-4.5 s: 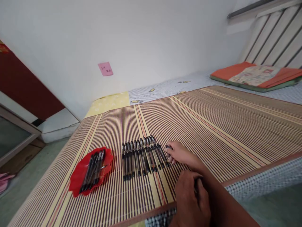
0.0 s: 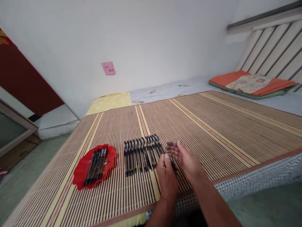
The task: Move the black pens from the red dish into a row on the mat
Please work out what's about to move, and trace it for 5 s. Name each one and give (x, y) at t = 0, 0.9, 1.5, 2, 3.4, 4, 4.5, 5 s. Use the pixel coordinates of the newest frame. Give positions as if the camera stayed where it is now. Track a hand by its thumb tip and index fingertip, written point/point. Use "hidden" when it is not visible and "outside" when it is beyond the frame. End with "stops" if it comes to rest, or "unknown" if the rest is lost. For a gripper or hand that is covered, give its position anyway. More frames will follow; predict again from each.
left hand: (168, 154)/(175, 159) (186, 166)/(193, 165) (212, 198)/(218, 199) (214, 199)/(220, 200) (213, 196)/(219, 201) (212, 195)/(218, 199) (168, 189)/(171, 182) (99, 162)/(98, 163)
right hand: (176, 139)/(168, 144) (188, 149)/(177, 155) (174, 165)/(172, 166) (174, 170)/(167, 166) (175, 167)/(170, 166) (176, 166)/(171, 166) (146, 202)/(149, 205) (143, 210)/(143, 215)

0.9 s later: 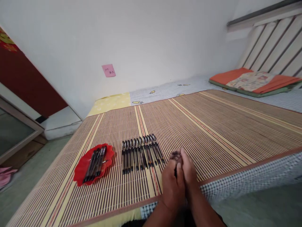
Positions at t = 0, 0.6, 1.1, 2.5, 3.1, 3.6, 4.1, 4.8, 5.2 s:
black pen: hidden hidden hidden hidden hidden hidden (96, 159) (117, 149) (167, 157)
clear and black pen cap: hidden hidden hidden hidden hidden hidden hidden (118, 138) (169, 150)
left hand: (179, 164)/(185, 164) (203, 195)/(208, 195) (204, 195)/(209, 196) (203, 193)/(208, 198) (202, 192)/(207, 196) (157, 185)/(161, 179) (99, 161)/(98, 162) (118, 150)/(115, 151) (171, 158)/(166, 161)
right hand: (181, 148)/(172, 154) (169, 164)/(167, 165) (169, 168)/(163, 165) (171, 166)/(166, 164) (171, 165)/(167, 164) (139, 198)/(142, 200) (136, 205)/(136, 209) (150, 168)/(148, 172) (168, 151)/(167, 154)

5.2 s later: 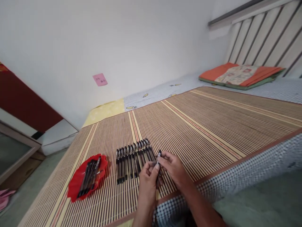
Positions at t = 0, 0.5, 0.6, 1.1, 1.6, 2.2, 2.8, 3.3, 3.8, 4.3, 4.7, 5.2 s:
black pen: (157, 163) (155, 168) (155, 173) (143, 170) (145, 173) (143, 174) (143, 182) (142, 180) (134, 176) (138, 179) (132, 192) (146, 164)
clear and black pen cap: (159, 155) (165, 155) (170, 152) (168, 156) (170, 156) (169, 157) (171, 157) (194, 147) (176, 153) (168, 158) (168, 159) (161, 140)
left hand: (160, 164)/(158, 167) (165, 164)/(163, 169) (167, 167)/(165, 172) (159, 166)/(157, 166) (158, 165)/(161, 175) (162, 167)/(157, 170) (161, 165)/(163, 173) (162, 174)/(157, 181) (164, 170)/(160, 172) (158, 165)/(160, 173) (159, 166)/(161, 174) (140, 159)/(142, 162)
right hand: (157, 157)/(157, 159) (162, 156)/(163, 160) (172, 149)/(172, 154) (161, 155)/(161, 158) (162, 156)/(161, 157) (161, 157)/(161, 158) (163, 156)/(162, 157) (187, 144)/(189, 145) (168, 151)/(169, 151) (161, 157)/(161, 159) (161, 160)/(161, 162) (156, 144)/(158, 147)

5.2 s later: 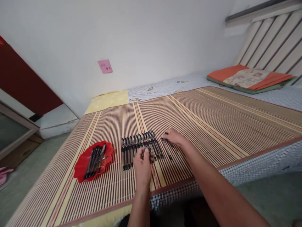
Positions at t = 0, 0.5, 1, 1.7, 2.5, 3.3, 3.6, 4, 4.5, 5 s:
black pen: (167, 149) (160, 148) (158, 144) stops
clear and black pen cap: (167, 133) (163, 135) (169, 139) (171, 152) (164, 151) (164, 144) (158, 129) (156, 133) stops
left hand: (148, 148)/(150, 151) (147, 148)/(149, 152) (148, 148)/(150, 152) (149, 148)/(151, 152) (165, 153)/(164, 152) (167, 154)/(162, 153) (169, 158)/(167, 160) stops
right hand: (162, 136)/(164, 139) (159, 137)/(161, 138) (167, 141)/(167, 143) (170, 157)/(169, 154) (164, 143)/(158, 142) (164, 144)/(166, 142) (158, 130)/(159, 129) (156, 132)/(158, 131) (156, 131)/(158, 132) unknown

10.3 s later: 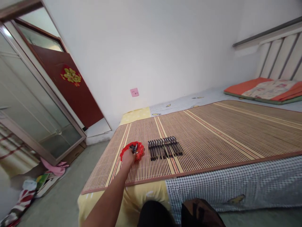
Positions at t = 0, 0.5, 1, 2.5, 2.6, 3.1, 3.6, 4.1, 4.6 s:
black pen: hidden (135, 147) (161, 195) outside outside outside outside outside outside
left hand: (135, 153)/(134, 154) (136, 150)/(134, 152) (160, 204)/(159, 197) outside outside outside outside outside outside

